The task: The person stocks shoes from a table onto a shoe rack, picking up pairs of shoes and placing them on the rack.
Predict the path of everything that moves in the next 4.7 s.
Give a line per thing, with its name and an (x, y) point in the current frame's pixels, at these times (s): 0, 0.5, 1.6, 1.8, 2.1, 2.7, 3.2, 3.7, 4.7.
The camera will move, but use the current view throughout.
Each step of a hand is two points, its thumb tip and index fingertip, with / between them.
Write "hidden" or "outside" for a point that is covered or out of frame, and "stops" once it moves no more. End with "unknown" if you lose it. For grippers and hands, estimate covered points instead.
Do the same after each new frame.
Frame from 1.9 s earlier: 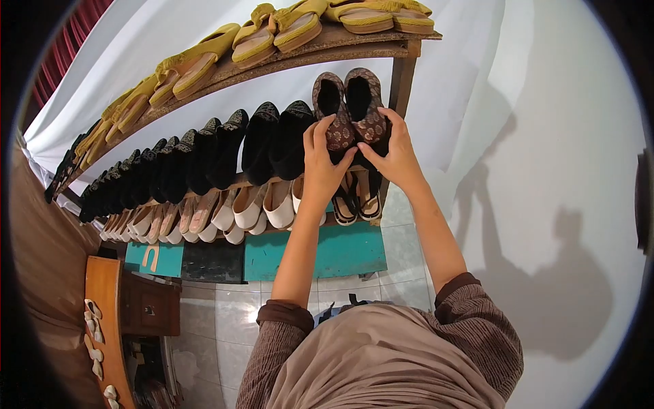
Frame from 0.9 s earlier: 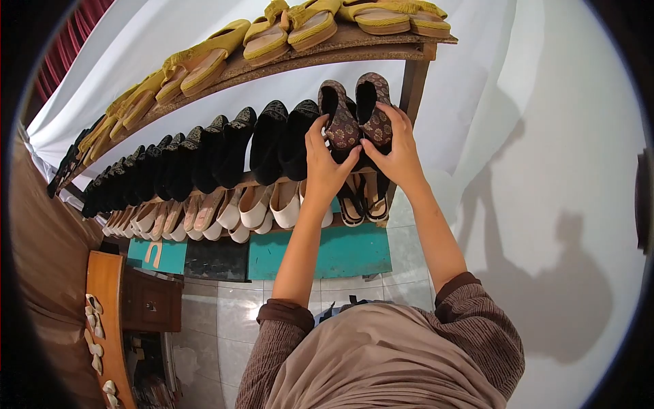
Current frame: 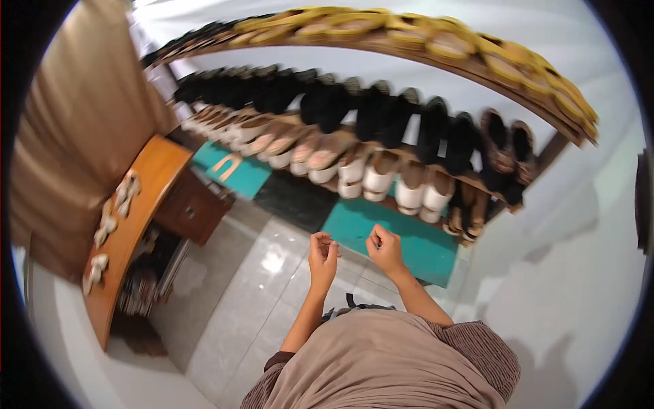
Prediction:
pale grey mesh mule: hidden (110, 226) (110, 226) (110, 226) (110, 226) (109, 227) (112, 231) (115, 237) (118, 242)
left hand: (334, 242)/(329, 235) (206, 332)/(206, 330) (141, 301)/(142, 301) (128, 293)/(129, 293) (107, 284)/(107, 284) (109, 290)/(110, 290) (108, 282)/(109, 282) (108, 249)/(107, 247) (117, 243)/(111, 241)
right hand: (371, 238)/(379, 241) (229, 297)/(231, 294) (132, 261)/(131, 258) (122, 254)/(122, 252) (107, 246)/(106, 244) (110, 234)/(107, 220) (118, 231)/(113, 225) (120, 225)/(119, 225) (116, 240)/(112, 232)

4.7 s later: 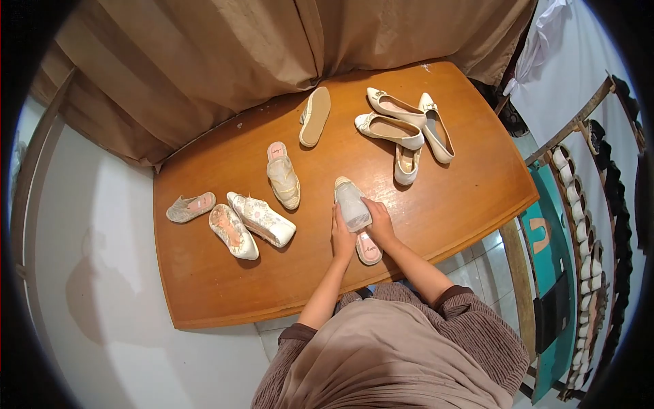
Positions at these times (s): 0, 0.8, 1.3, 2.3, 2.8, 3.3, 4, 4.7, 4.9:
pale grey mesh mule: (356, 217) (355, 220) (356, 225) (353, 224) (353, 224) (319, 212) stops
left hand: (356, 222)/(335, 203) (350, 223)/(338, 203) (343, 226)/(338, 207) (350, 239)/(337, 219) (341, 237)/(331, 219) (247, 235)/(250, 229) (195, 209)/(202, 216) (188, 216)/(194, 217) (179, 219)/(185, 218)
right hand: (363, 221)/(363, 198) (365, 218)/(359, 198) (337, 231)/(338, 203) (371, 224)/(362, 204) (369, 224)/(361, 205) (331, 213)/(332, 198) stops

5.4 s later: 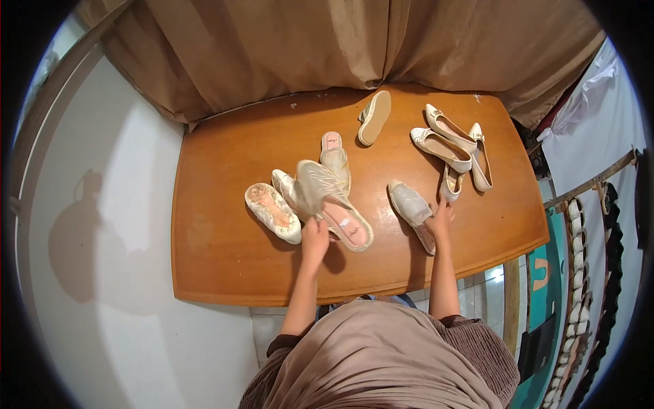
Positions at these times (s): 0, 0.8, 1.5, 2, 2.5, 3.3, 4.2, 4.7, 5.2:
pale grey mesh mule: (413, 214) (427, 216) (420, 211) (415, 208) (411, 212) (479, 270) (535, 387) (529, 406) (556, 401)
beige mesh mule with line pattern: (333, 204) (397, 229) (387, 237) (386, 235) (393, 236) (440, 280) (520, 382) (521, 396) (554, 388)
left hand: (321, 218)/(325, 224) (380, 242)/(368, 222) (379, 246)/(365, 233) (383, 242)/(363, 232) (391, 250)/(374, 240) (421, 282)/(427, 281) (526, 379)/(527, 381) (528, 391)/(526, 395) (557, 386)/(552, 393)
right hand: (431, 212)/(442, 192) (408, 221)/(404, 203) (412, 236)/(424, 231) (408, 232)/(416, 226) (402, 232)/(411, 228) (462, 292)/(466, 282) (522, 392)/(524, 389) (524, 403)/(522, 406) (554, 396)/(552, 399)

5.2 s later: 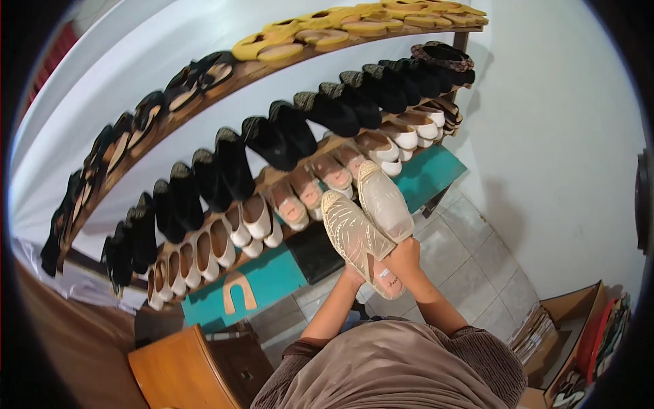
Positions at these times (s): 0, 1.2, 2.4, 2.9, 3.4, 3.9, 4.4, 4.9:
pale grey mesh mule: (387, 208) (437, 56) (431, 58) (430, 63) (430, 63) (430, 63) hidden hidden
beige mesh mule with line pattern: (361, 243) (429, 77) (419, 67) (421, 69) (421, 69) (421, 69) hidden hidden
left hand: (356, 232)/(375, 226) (454, 102)/(423, 79) (445, 90)/(439, 75) (450, 97)/(443, 77) (421, 164)/(420, 157) (368, 364)/(366, 366) outside outside
right hand: (373, 244)/(382, 235) (436, 67)/(438, 66) (434, 59)/(434, 62) (454, 82)/(453, 80) (422, 143)/(422, 143) (364, 314)/(362, 313) outside outside

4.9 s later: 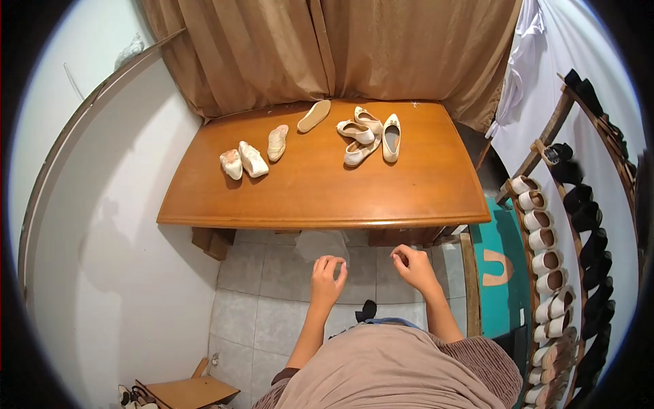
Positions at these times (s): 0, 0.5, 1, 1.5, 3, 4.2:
cream pointed flat with grey insole: (391, 138) (391, 138) (390, 138) (339, 138) (331, 162) (328, 156)
left hand: (345, 266)/(342, 263) (333, 216)/(332, 214) (316, 171)/(315, 170) (344, 155)/(338, 151) (324, 163)/(328, 152) (330, 152)/(331, 152)
right hand: (396, 257)/(396, 256) (381, 183)/(387, 172) (382, 159)/(389, 153) (355, 162)/(357, 163) (345, 156)/(340, 144) (330, 146)/(333, 146)

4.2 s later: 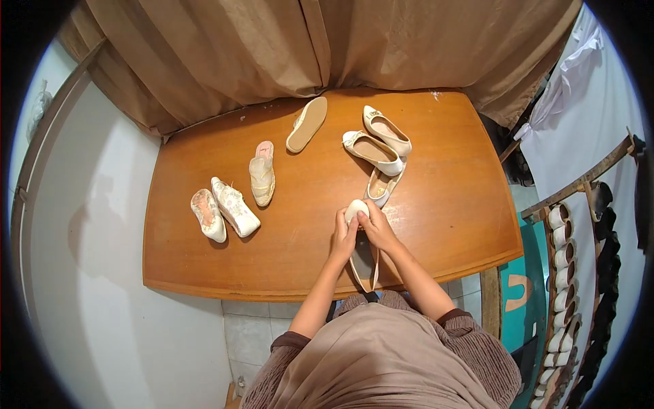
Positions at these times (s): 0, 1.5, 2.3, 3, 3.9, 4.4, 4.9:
cream pointed flat with grey insole: (363, 248) (336, 230) (320, 226) stops
cream pointed flat with tan insole: (387, 131) (387, 131) (385, 127) (332, 191) (344, 216) (361, 236) (352, 238)
left hand: (354, 216)/(352, 209) (323, 235)/(320, 220) (324, 242)/(310, 227) (336, 200)/(329, 189) (329, 221)/(333, 219) (337, 240)/(341, 228) (340, 240)/(342, 231)
right hand: (357, 214)/(357, 205) (345, 235)/(348, 206) (404, 152)/(403, 142) (366, 245)/(368, 235) (370, 211)/(376, 192) (404, 165)/(406, 155) (415, 179)/(411, 174)

